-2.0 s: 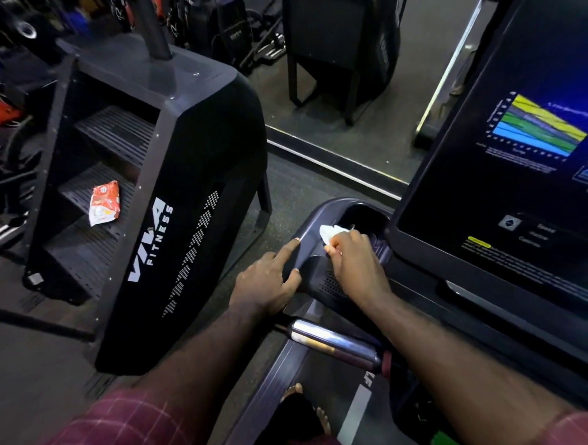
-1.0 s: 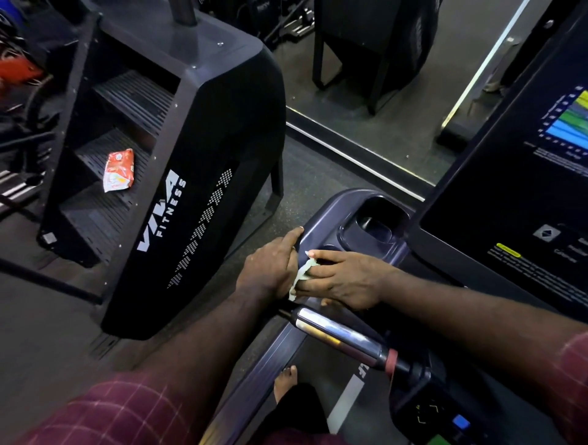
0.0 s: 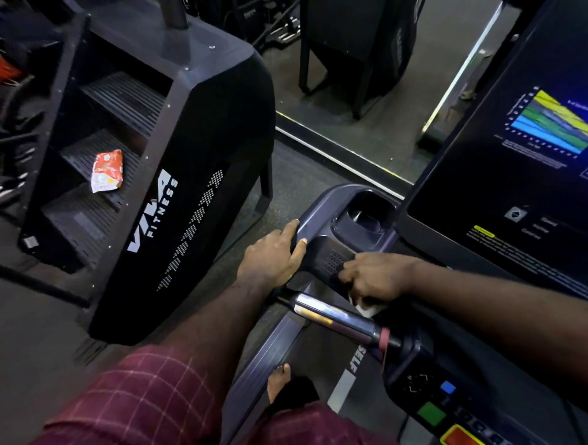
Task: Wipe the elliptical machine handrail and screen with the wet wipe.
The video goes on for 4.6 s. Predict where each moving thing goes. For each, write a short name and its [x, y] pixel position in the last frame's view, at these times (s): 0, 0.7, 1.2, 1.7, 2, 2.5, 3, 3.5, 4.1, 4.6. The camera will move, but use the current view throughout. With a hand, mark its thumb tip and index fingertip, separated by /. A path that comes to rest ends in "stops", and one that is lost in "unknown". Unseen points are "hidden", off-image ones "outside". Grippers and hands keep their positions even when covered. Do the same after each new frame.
white wet wipe: [367, 308] [336, 279] [363, 272] [380, 281] [393, 293] [418, 317] [418, 342] [408, 330] [384, 321] [342, 304]
left hand: [303, 240]/[294, 221] [311, 247]/[294, 219] [312, 249]/[294, 218] [317, 269]/[306, 226] [320, 334]/[322, 271] [316, 334]/[319, 274] [318, 329]/[317, 280] [319, 327]/[313, 284] [286, 319]/[270, 241] [278, 305]/[266, 245]
right hand: [358, 301]/[364, 295] [335, 277]/[338, 277] [358, 313]/[349, 298] [379, 330]/[381, 323] [401, 331]/[402, 327] [395, 356]/[398, 344] [401, 374]/[402, 318] [391, 363]/[382, 333] [362, 347]/[356, 329] [323, 320]/[311, 312]

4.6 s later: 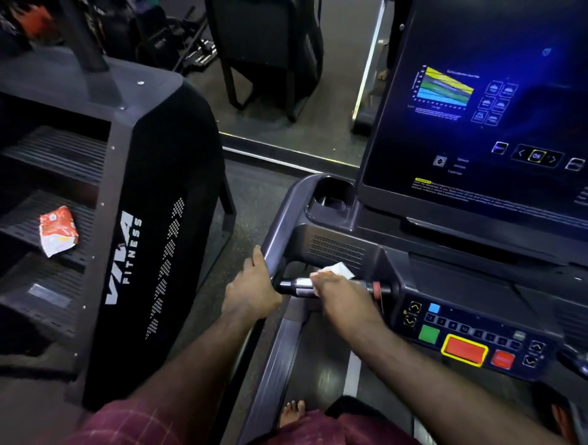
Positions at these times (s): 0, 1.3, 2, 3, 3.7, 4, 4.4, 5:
white wet wipe: [335, 273] [333, 278] [377, 285] [333, 306] [330, 306] [344, 305] [347, 302] [317, 280]
left hand: [282, 295]/[255, 246] [283, 293]/[256, 245] [288, 295]/[258, 245] [283, 294]/[257, 245] [290, 300]/[278, 237] [289, 298]/[293, 265] [289, 297]/[287, 277] [287, 298]/[261, 234]
right hand: [324, 292]/[312, 289] [332, 309]/[325, 305] [370, 305]/[371, 302] [339, 305]/[341, 293] [336, 304]/[330, 292] [342, 305]/[353, 297] [347, 307]/[357, 296] [314, 301]/[306, 275]

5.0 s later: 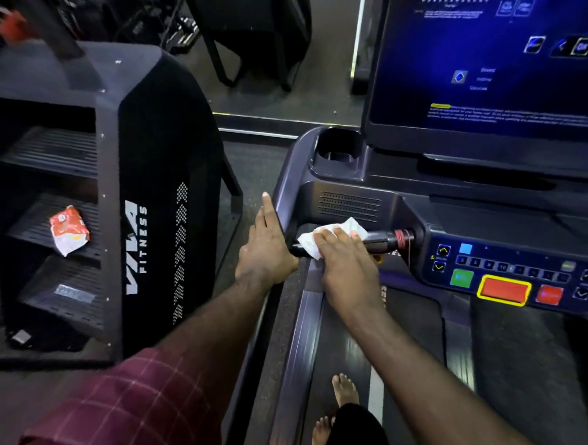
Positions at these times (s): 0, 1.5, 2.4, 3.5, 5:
white wet wipe: [332, 236] [257, 273] [231, 386] outside outside
left hand: [302, 260]/[265, 195] [260, 346]/[223, 348] outside/[190, 438] outside outside
right hand: [331, 258]/[320, 233] [265, 296]/[254, 285] outside/[209, 385] outside outside

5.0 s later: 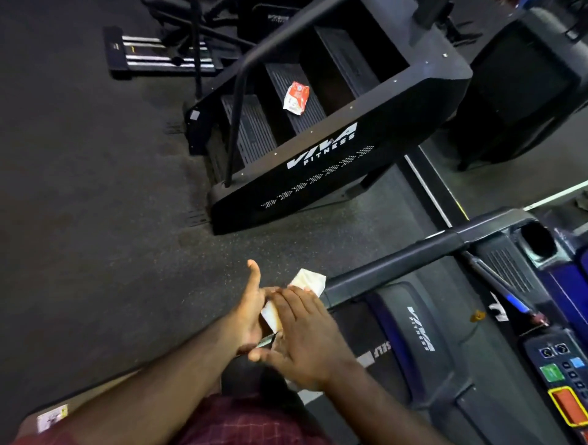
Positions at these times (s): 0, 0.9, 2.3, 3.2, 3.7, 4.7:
white wet wipe: [296, 295] [297, 295] [403, 246] [440, 264] [447, 259] [428, 269]
left hand: [255, 258]/[294, 296] [276, 246]/[291, 304] [406, 239]/[389, 261] [428, 253]/[392, 258] [428, 253]/[393, 263] [431, 255]/[390, 265]
right hand: [251, 353]/[274, 294] [308, 277]/[304, 291] [404, 231]/[402, 247] [439, 265]/[426, 257] [449, 261]/[436, 256] [433, 273]/[415, 265]

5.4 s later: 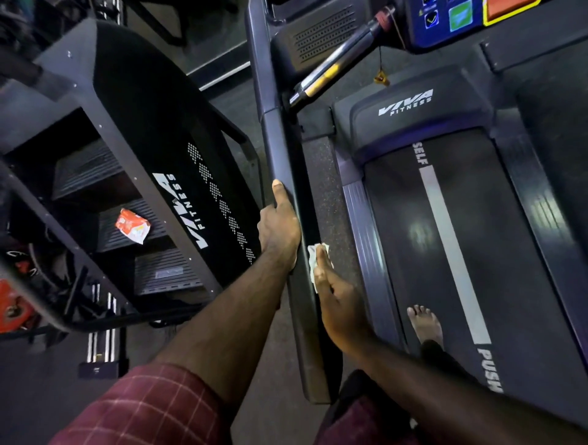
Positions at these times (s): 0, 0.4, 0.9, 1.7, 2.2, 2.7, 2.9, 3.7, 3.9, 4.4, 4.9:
white wet wipe: [318, 261] [327, 287] [330, 343] [321, 388] [344, 330] [343, 312] [328, 251] [308, 167] [306, 150] [317, 157] [339, 107]
left hand: [275, 178]/[294, 209] [274, 182]/[279, 207] [325, 267]/[296, 267] [323, 272]/[292, 268] [321, 271]/[292, 268] [317, 259]/[286, 257] [318, 261]/[285, 256] [303, 163]/[280, 176] [295, 140]/[273, 154] [290, 119]/[260, 130] [309, 121]/[278, 92]
right hand: [318, 269]/[319, 247] [329, 296]/[323, 277] [329, 354]/[327, 325] [332, 373]/[323, 370] [334, 328]/[327, 335] [348, 273]/[319, 308] [344, 209]/[316, 247] [305, 119]/[290, 174] [303, 125]/[289, 159] [320, 156]/[311, 158] [342, 93]/[332, 95]

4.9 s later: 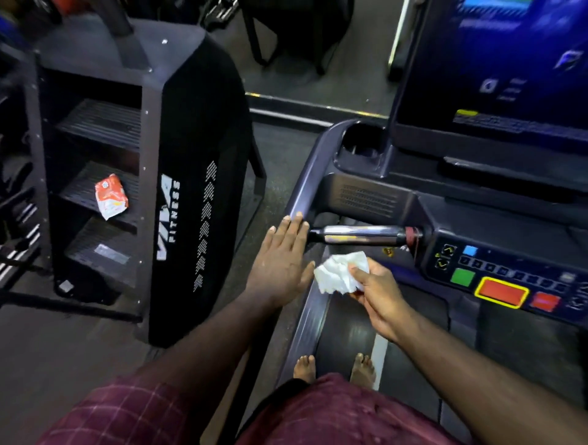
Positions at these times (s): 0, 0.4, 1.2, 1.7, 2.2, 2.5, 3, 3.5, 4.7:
white wet wipe: [341, 273] [414, 284] [517, 249] [464, 254] [451, 249] [462, 238] [465, 245] [478, 252] [520, 263]
left hand: [312, 264]/[303, 224] [392, 253]/[386, 227] [415, 262]/[406, 244] [416, 252]/[403, 239] [415, 256]/[403, 237] [419, 247]/[402, 238] [435, 246]/[401, 239] [435, 251]/[400, 240] [435, 244]/[425, 214]
right hand: [349, 266]/[341, 259] [418, 278]/[418, 268] [533, 245]/[531, 228] [443, 284]/[455, 251] [446, 279]/[437, 253] [440, 265]/[449, 239] [417, 263]/[459, 238] [428, 266]/[476, 246] [455, 280]/[516, 256]

